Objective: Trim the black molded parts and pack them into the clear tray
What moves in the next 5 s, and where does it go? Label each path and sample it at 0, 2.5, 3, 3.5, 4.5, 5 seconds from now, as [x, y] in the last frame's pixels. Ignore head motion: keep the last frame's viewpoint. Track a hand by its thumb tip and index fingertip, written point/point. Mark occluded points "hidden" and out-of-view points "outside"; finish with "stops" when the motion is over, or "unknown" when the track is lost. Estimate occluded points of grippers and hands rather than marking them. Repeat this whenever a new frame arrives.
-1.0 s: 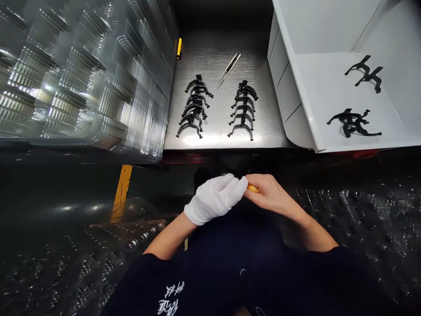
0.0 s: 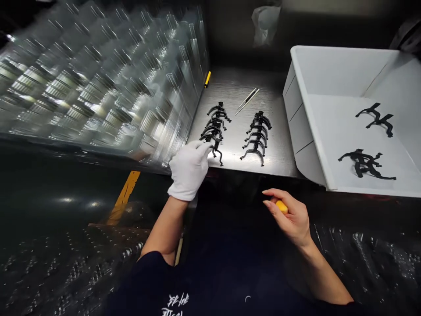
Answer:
small yellow trimming tool: [282, 206] [278, 199] [268, 188] [267, 184] [260, 195] [268, 189]
black curved molded part: [376, 173] [250, 190] [243, 192] [236, 193] [244, 204] [239, 195]
right hand: [264, 200]/[263, 194] [267, 201]/[260, 191] [263, 193]/[252, 176] [266, 193]/[258, 185] [265, 197]/[257, 188] [266, 196]/[264, 185]

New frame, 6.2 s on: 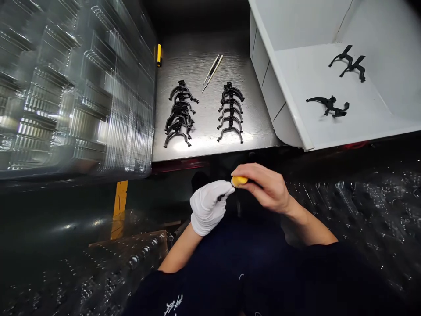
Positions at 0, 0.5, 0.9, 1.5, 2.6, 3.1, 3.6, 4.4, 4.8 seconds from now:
small yellow trimming tool: [239, 181] [244, 171] [242, 183] [234, 168] [233, 189] [244, 187] [247, 183] [308, 165] [326, 150]
black curved molded part: [230, 193] [224, 183] [218, 176] [210, 177] hidden [224, 184] [227, 180] [167, 97] hidden
left hand: [227, 189]/[231, 188] [216, 179]/[213, 178] [211, 177]/[206, 176] [203, 170]/[202, 174] [223, 190]/[224, 178] [221, 192]/[226, 185] [225, 195]/[225, 176] [170, 91]/[168, 89] [196, 109]/[187, 84]
right hand: [244, 179]/[232, 173] [243, 171]/[237, 164] [239, 184]/[232, 183] [232, 174]/[226, 157] [219, 197]/[234, 195] [230, 190]/[236, 193] [231, 185]/[239, 189] [283, 151]/[282, 153] [317, 79]/[332, 89]

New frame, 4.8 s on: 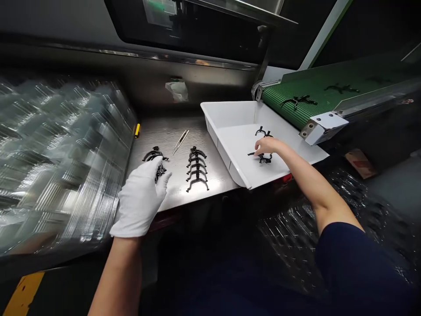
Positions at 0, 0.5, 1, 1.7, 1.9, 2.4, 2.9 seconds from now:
small yellow trimming tool: [250, 189] [255, 173] [202, 243] [196, 221] [197, 229] [205, 210] [204, 208]
black curved molded part: [259, 154] [234, 176] [191, 230] [188, 235] [194, 242] [197, 233] [193, 231]
left hand: [169, 172]/[163, 156] [217, 221]/[204, 191] [181, 228]/[181, 225] [186, 230]/[186, 229] [190, 235]/[194, 231] [188, 233]/[189, 231] [183, 223]/[183, 228]
right hand: [249, 145]/[258, 149] [232, 168]/[235, 164] [189, 236]/[188, 238] [204, 222]/[192, 217] [204, 221]/[192, 216] [207, 217]/[196, 212] [206, 218]/[196, 211]

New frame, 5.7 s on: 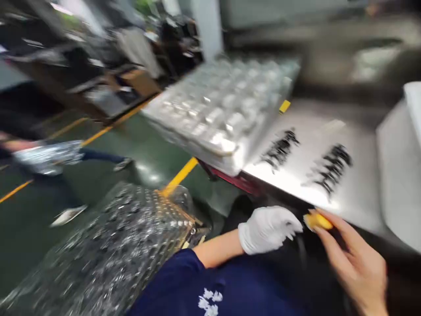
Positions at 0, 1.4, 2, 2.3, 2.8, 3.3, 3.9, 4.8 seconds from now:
small yellow trimming tool: [318, 220] [316, 228] [328, 247] [321, 253] [316, 249] [328, 244] [338, 242] [355, 239]
black curved molded part: [298, 237] [299, 227] [292, 222] [305, 233] [294, 222] [281, 156] hidden hidden
black curved molded part: outside outside outside outside outside outside outside [295, 216]
left hand: [293, 223]/[294, 226] [293, 226]/[293, 224] [291, 226]/[297, 227] [299, 231]/[304, 222] [287, 225]/[291, 220] [279, 156]/[281, 151] [312, 155]/[312, 136] [296, 211]/[294, 206]
right hand: [312, 231]/[309, 216] [317, 231]/[314, 219] [319, 242]/[312, 241] [302, 239]/[301, 252] [300, 235]/[294, 244] [307, 230]/[305, 220] outside [354, 241]/[332, 218]

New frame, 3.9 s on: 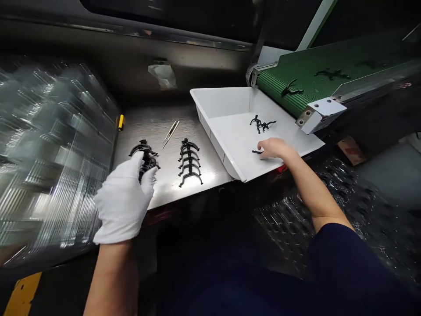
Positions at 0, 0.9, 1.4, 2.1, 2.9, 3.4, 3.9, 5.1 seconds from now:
small yellow trimming tool: [208, 216] [212, 205] [201, 199] [201, 207] [202, 202] [192, 223] [194, 221] [203, 211]
black curved molded part: [261, 152] [183, 223] [195, 220] [197, 228] [193, 228] [184, 225] [182, 229] [190, 240]
left hand: [154, 168]/[143, 151] [177, 222]/[177, 217] [185, 223]/[187, 220] [185, 239]/[198, 227] [183, 223]/[185, 222] [178, 217]/[182, 220] [177, 216]/[181, 220] [188, 235]/[194, 224]
right hand: [255, 143]/[263, 147] [211, 209]/[198, 203] [202, 209]/[192, 205] [202, 212]/[192, 209] [203, 212]/[195, 207] [201, 216]/[191, 212] [200, 216]/[192, 211] [203, 214]/[196, 213]

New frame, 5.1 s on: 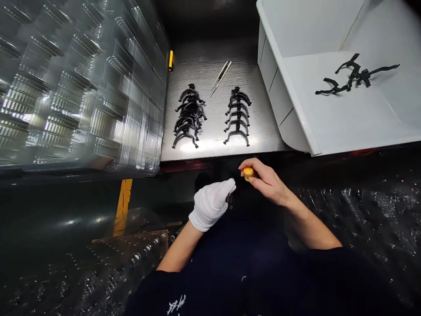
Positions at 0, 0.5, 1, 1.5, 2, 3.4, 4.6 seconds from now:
small yellow trimming tool: [248, 173] [253, 190] [250, 188] [267, 184] hidden [282, 181] [243, 174]
black curved molded part: [230, 195] [227, 182] [229, 184] [234, 130] stops
black curved molded part: [332, 89] [332, 89] [332, 89] [332, 89] [332, 89] [253, 171] [234, 193]
left hand: [228, 190]/[235, 182] [228, 186]/[226, 178] [225, 191]/[226, 185] [227, 133]/[228, 133] [230, 124]/[222, 111] [255, 188]/[242, 160] [224, 188]/[227, 186]
right hand: [247, 176]/[240, 173] [237, 190]/[239, 198] [234, 188]/[237, 196] [252, 180]/[247, 175] [348, 75]/[351, 81] [267, 165]/[272, 166] [246, 184]/[236, 174]

